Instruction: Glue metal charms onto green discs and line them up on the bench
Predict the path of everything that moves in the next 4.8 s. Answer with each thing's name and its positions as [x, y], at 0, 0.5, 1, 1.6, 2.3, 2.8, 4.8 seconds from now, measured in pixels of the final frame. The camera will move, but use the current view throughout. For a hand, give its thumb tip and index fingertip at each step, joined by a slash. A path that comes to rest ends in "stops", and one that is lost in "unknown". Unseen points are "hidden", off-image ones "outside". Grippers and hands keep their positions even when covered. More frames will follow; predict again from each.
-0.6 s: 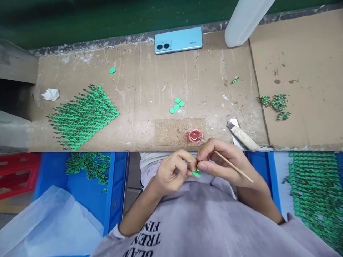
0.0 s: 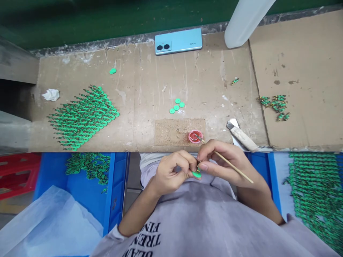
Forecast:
left hand: [199, 172]/[186, 177] [196, 169]/[178, 175] [203, 179]/[182, 174] [201, 172]/[185, 173] [202, 174]/[188, 173] [198, 170]/[179, 175] [78, 102]/[78, 100]

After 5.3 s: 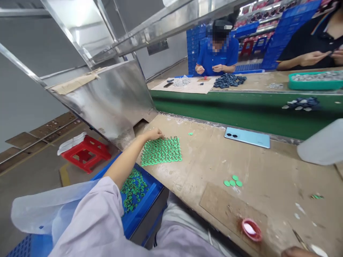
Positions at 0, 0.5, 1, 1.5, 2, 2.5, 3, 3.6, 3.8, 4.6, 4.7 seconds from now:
wooden glue brush: hidden outside outside outside outside [326, 236] [299, 246] [289, 240] [310, 251] outside outside
green disc: hidden hidden [241, 181] [234, 187] [225, 194] [233, 213] [235, 219] [233, 220] [234, 221] [237, 223] [237, 225]
left hand: [165, 136]/[165, 134] [192, 138]/[192, 137] [241, 181]/[244, 183] [237, 174]/[238, 178] [228, 197]/[228, 191] [242, 222]/[237, 212] [240, 225]/[242, 220] [240, 226]/[239, 221] [241, 227]/[242, 222] [244, 231]/[247, 224] [244, 233]/[247, 226]

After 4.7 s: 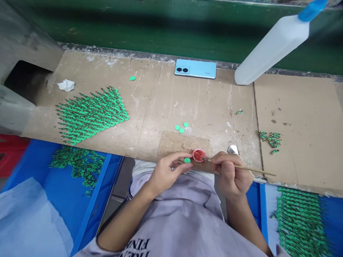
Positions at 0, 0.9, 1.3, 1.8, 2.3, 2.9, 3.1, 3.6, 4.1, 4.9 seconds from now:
wooden glue brush: [241, 167] [225, 174] [214, 186] [239, 162] [221, 155] [228, 171] [225, 170] [222, 169] [234, 181] [247, 165]
green disc: [187, 161] [190, 166] [190, 168] [190, 167] [190, 166] [191, 166] [191, 167] [191, 166] [189, 166] [192, 169]
left hand: [192, 164]/[194, 157] [192, 171]/[197, 161] [190, 170]/[198, 166] [190, 170]/[196, 166] [193, 170]/[196, 164] [191, 169]/[197, 164] [191, 170]/[198, 163] [191, 170]/[198, 163] [189, 169]/[195, 163] [195, 175]/[198, 165]
right hand: [222, 163]/[211, 164] [208, 170]/[198, 173] [189, 175]/[197, 182] [215, 159]/[213, 162] [205, 151]/[202, 157] [211, 168]/[205, 172] [208, 167]/[203, 173] [205, 166]/[202, 173] [210, 181]/[199, 176] [224, 162]/[228, 154]

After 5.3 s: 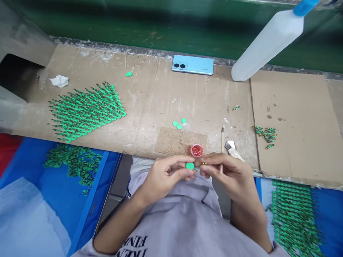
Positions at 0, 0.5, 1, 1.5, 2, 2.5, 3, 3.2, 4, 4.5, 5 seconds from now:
wooden glue brush: [222, 148] [221, 150] [222, 147] [218, 140] [211, 143] [209, 148] [209, 148] [208, 148] [211, 151] [211, 150] [212, 148]
green disc: [190, 166] [190, 166] [191, 169] [193, 176] [195, 186] [197, 190] [197, 191] [196, 191] [196, 192] [195, 191] [198, 189]
small green and gold charm: [204, 163] [200, 165] [204, 168] [198, 175] [200, 182] [201, 184] [201, 186] [202, 186] [201, 184] stops
left hand: [193, 172]/[196, 161] [193, 172]/[195, 161] [195, 175]/[197, 165] [196, 181]/[199, 175] [199, 187]/[196, 188] [199, 191]/[194, 191] [200, 191]/[191, 192] [199, 192]/[187, 192] [199, 192]/[182, 195] [194, 186]/[184, 195] [205, 195]/[193, 186]
right hand: [201, 167]/[203, 165] [195, 171]/[200, 168] [202, 171]/[202, 168] [203, 176]/[196, 179] [205, 180]/[198, 182] [204, 182]/[198, 185] [206, 183]/[199, 187] [205, 184]/[199, 188] [203, 188]/[202, 180] [200, 188]/[201, 181] [204, 180]/[202, 177]

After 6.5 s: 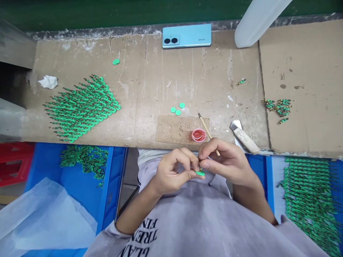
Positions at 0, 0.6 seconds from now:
right hand: [200, 165]/[202, 162] [208, 166]/[207, 164]

